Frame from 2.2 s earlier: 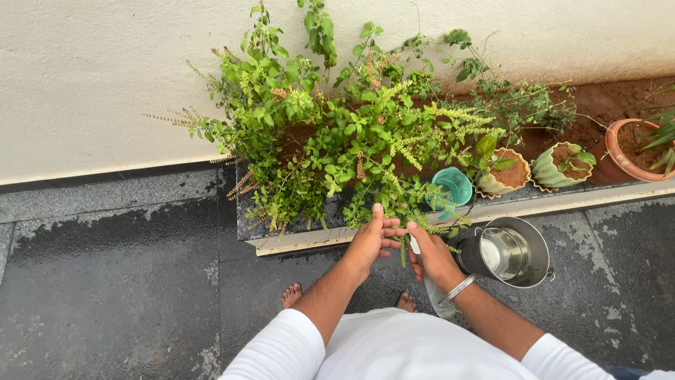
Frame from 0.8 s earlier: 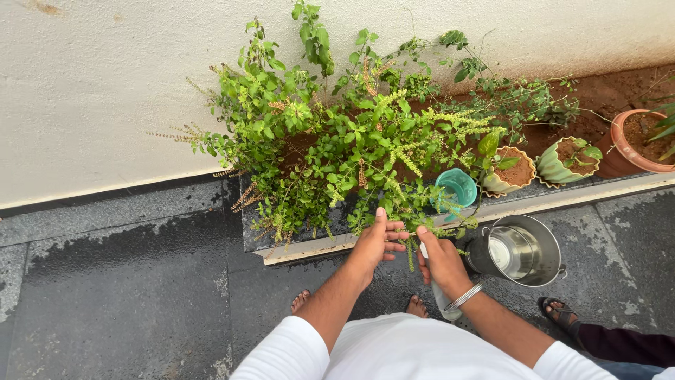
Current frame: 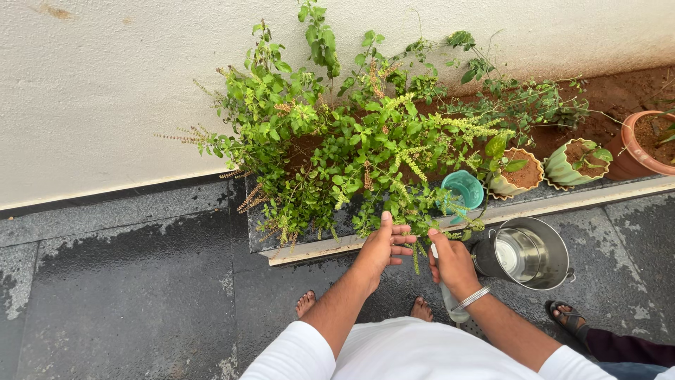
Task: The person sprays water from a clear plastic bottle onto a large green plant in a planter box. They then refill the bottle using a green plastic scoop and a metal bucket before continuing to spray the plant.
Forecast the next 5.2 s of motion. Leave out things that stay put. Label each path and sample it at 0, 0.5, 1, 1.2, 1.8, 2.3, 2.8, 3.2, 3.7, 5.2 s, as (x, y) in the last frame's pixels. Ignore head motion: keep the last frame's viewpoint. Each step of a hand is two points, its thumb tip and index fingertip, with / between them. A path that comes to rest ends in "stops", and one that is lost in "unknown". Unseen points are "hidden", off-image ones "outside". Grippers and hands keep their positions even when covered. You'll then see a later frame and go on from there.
clear plastic spray bottle: (449, 288) (446, 289) (448, 288) (446, 285) (436, 276) (432, 273) stops
right hand: (434, 229)/(431, 263) (428, 231)/(428, 264) (429, 228)/(430, 263) (427, 221)/(427, 259) (420, 213)/(414, 245) (415, 230)/(417, 209) (409, 234)/(416, 210) (409, 235)/(414, 215) (415, 233)/(421, 215) (410, 230)/(416, 207)

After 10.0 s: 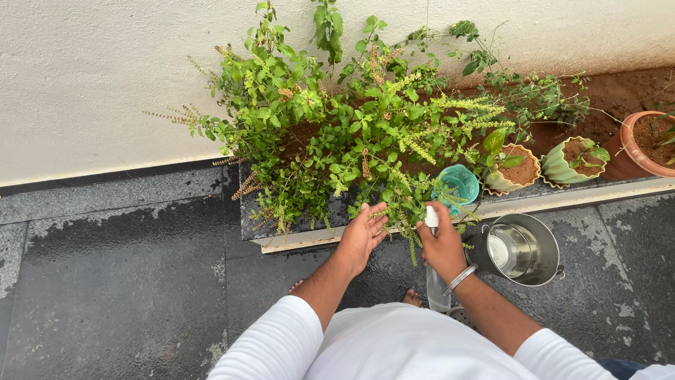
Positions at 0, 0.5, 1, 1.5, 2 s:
right hand: (418, 223)/(426, 206) (418, 223)/(424, 206) (413, 224)/(419, 206) (411, 223)/(418, 203) (400, 226)/(403, 205)

